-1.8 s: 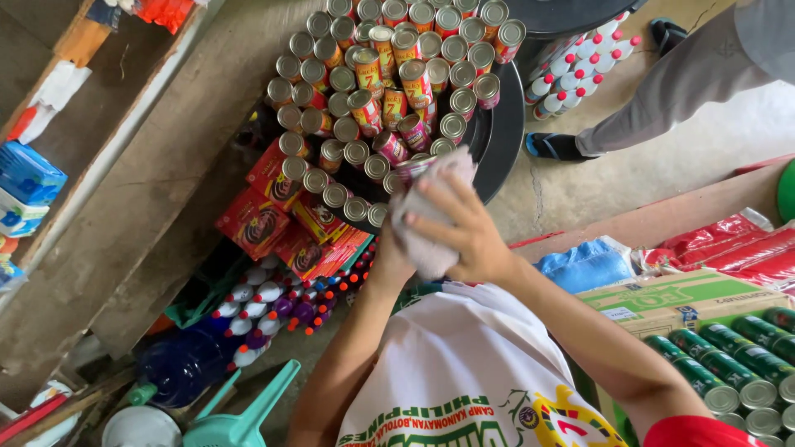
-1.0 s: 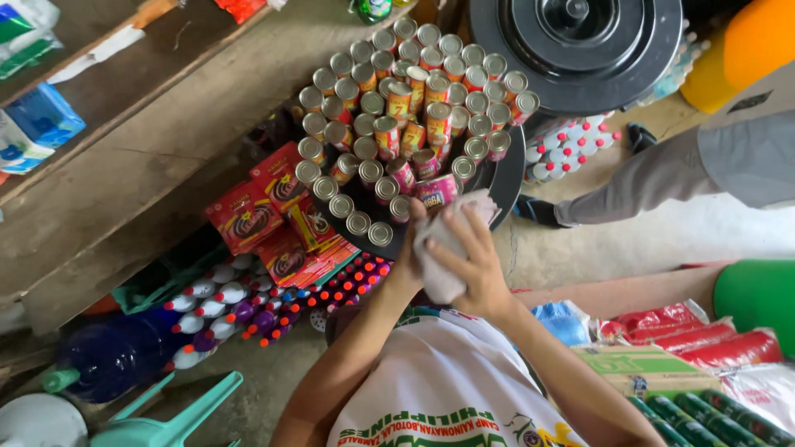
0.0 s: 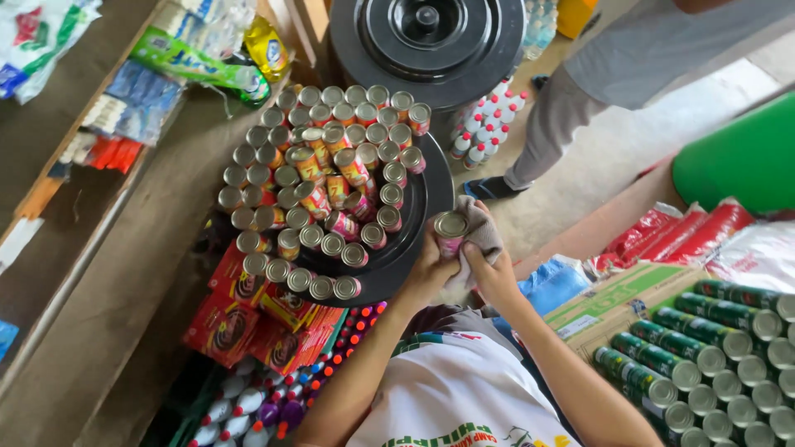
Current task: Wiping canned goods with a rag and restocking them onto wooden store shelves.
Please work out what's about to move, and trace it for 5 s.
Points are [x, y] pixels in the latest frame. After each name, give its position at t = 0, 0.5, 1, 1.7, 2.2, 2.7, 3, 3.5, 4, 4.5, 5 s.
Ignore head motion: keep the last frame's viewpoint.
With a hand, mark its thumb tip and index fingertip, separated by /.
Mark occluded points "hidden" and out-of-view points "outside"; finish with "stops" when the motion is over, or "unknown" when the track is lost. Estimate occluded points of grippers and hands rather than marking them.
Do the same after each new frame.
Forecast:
pale grey rag: [479, 242] [471, 249] [457, 270] [443, 254] [442, 260] [446, 263] [429, 268] [443, 261] [443, 256] [428, 276] [430, 263]
pink Bongga can: [448, 233] [442, 235] [438, 238] [418, 237] [416, 240] [418, 239] [411, 234] [414, 251] [419, 255] [417, 236] [407, 239]
left hand: [458, 262]/[455, 220] [446, 258]/[444, 214] [439, 255]/[432, 216] [408, 229]/[439, 228] [407, 231]/[434, 230] [407, 233]/[433, 229] [404, 239]/[411, 226] [390, 236]/[426, 228] [406, 241]/[433, 232] [391, 242]/[407, 229] [391, 241]/[411, 225]
right hand: [468, 248]/[474, 209] [480, 279]/[461, 233] [476, 289]/[443, 256] [429, 263]/[444, 218] [427, 264]/[439, 224] [427, 271]/[440, 228] [429, 279]/[426, 233] [436, 255]/[436, 221] [430, 268]/[431, 224] [436, 303]/[413, 267] [423, 267]/[430, 218]

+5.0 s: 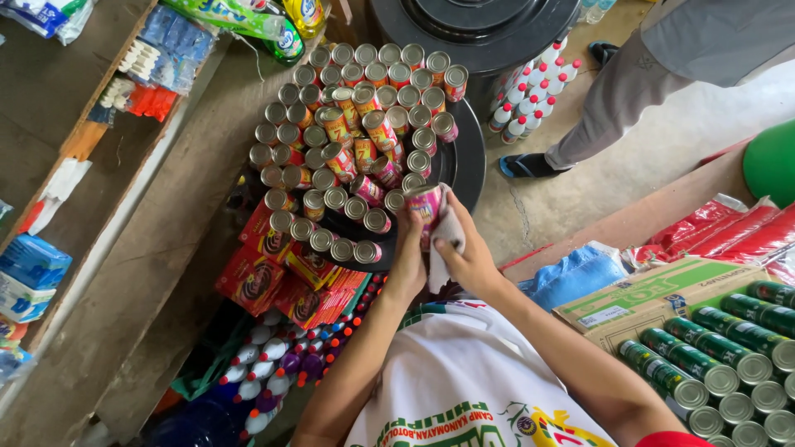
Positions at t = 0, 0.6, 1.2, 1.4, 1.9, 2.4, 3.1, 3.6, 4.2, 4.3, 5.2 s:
pale grey rag: [446, 238] [462, 211] [471, 208] [470, 218] [463, 166] [467, 184] [484, 210] [484, 210] [484, 210] [484, 210] hidden
pink Bongga can: [425, 212] [429, 211] [461, 246] [444, 242] [431, 232] [414, 234] [385, 243] [319, 281] [143, 406] [117, 428] outside
left hand: [408, 213]/[430, 198] [443, 225]/[440, 196] [460, 253]/[451, 220] [456, 258]/[436, 223] [451, 249]/[420, 225] [404, 238]/[413, 226] [410, 266]/[366, 234] [351, 300]/[289, 281] [192, 414]/[131, 413] [169, 432]/[103, 434] outside
right hand: [439, 242]/[451, 193] [448, 220]/[451, 172] [462, 204]/[454, 208] [455, 214]/[449, 218] [434, 180]/[451, 158] [443, 194]/[451, 156] [390, 221]/[379, 223] [317, 285]/[302, 264] [146, 422]/[88, 398] outside/[60, 428] outside

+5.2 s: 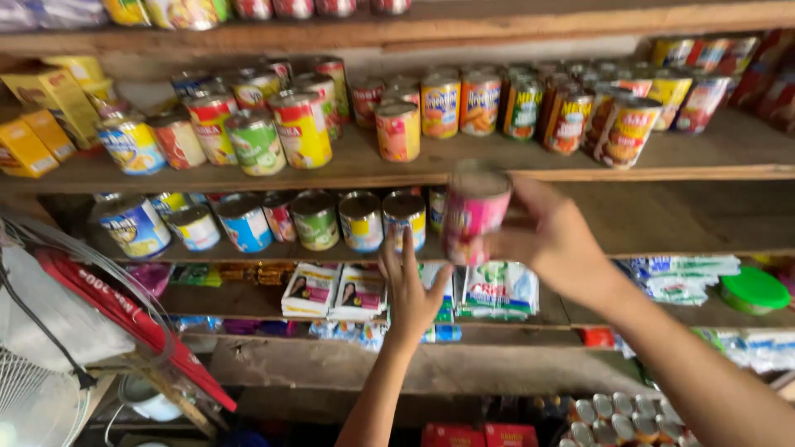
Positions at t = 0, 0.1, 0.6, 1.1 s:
pink Bongga can: [475, 215] [473, 129] outside outside
left hand: [452, 271]/[409, 231] [438, 246]/[403, 214] [422, 250]/[402, 223] [419, 248]/[403, 222]
right hand: [479, 245]/[478, 203] [470, 167]/[478, 118] outside outside

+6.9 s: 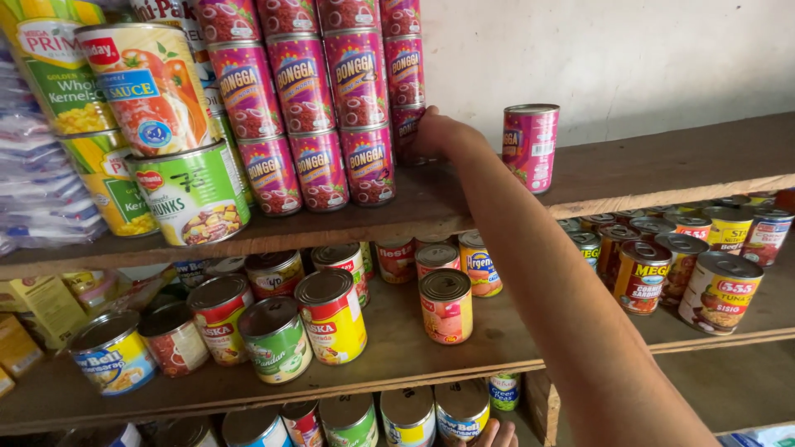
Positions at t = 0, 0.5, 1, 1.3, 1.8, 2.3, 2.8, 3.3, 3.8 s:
pink Bongga can: [529, 148] [529, 148] [529, 148] [529, 148] [536, 140] [434, 134] [417, 128] stops
right hand: [399, 156]/[433, 118] [404, 163]/[422, 142] [447, 74]/[457, 87] [519, 80]/[571, 48] [516, 129]/[537, 106] [427, 126]/[441, 123] [421, 139]/[419, 132] [420, 152]/[427, 140] [423, 150]/[425, 142]

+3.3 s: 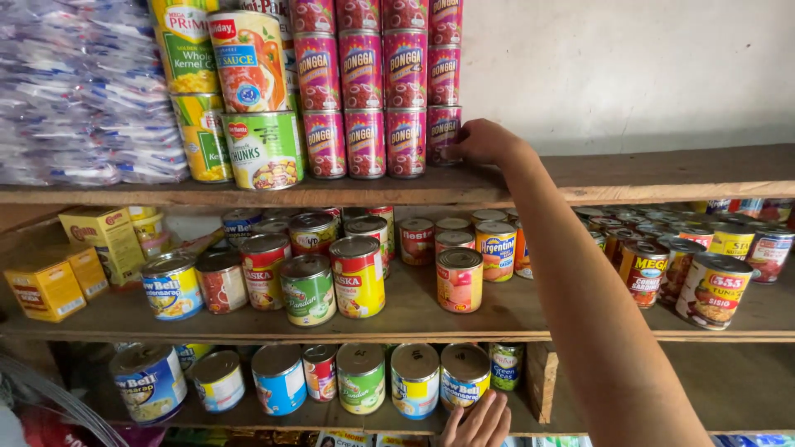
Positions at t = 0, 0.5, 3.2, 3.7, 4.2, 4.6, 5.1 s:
right hand: [447, 156]/[454, 147] [450, 155]/[452, 149] [443, 162]/[452, 151] [450, 159]/[468, 151] [558, 316]/[564, 298] outside outside

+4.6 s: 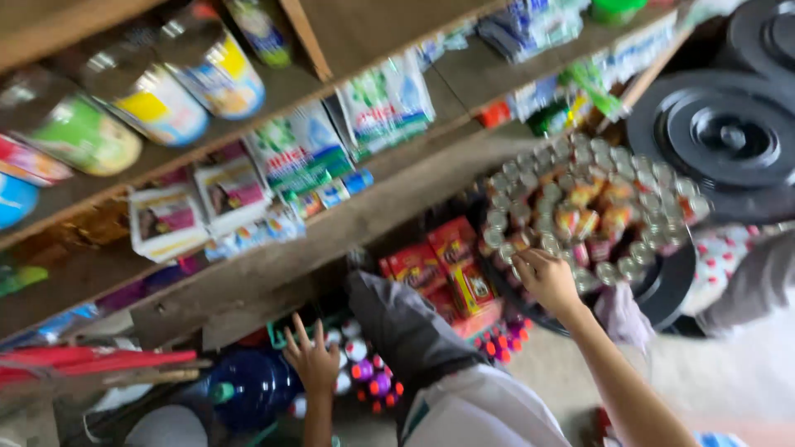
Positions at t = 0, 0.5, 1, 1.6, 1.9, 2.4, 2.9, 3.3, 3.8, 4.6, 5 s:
pale grey rag: [622, 317] [622, 317] [622, 317] [622, 317] [622, 317] [744, 199] [740, 195] outside outside outside outside
pink Bongga can: hidden [682, 192] [682, 192] [682, 192] [682, 192] [682, 192] [682, 192] [661, 182] [725, 185] [689, 192] hidden
left hand: [338, 344]/[322, 328] [361, 420]/[350, 418] [344, 398]/[336, 395] [392, 386]/[385, 381] [458, 323]/[454, 317] [593, 274]/[590, 272] [681, 194]/[679, 191] [667, 180]/[670, 170] [728, 187]/[733, 160] [706, 194]/[710, 181] [715, 206]/[714, 187]
right hand: [515, 262]/[515, 259] [554, 319]/[553, 320] [562, 335]/[566, 335] [575, 408]/[574, 403] [616, 426]/[618, 431] [637, 277]/[649, 271] [664, 254]/[652, 254] [781, 246]/[739, 239] outside [735, 215]/[755, 157] [730, 229]/[756, 171]

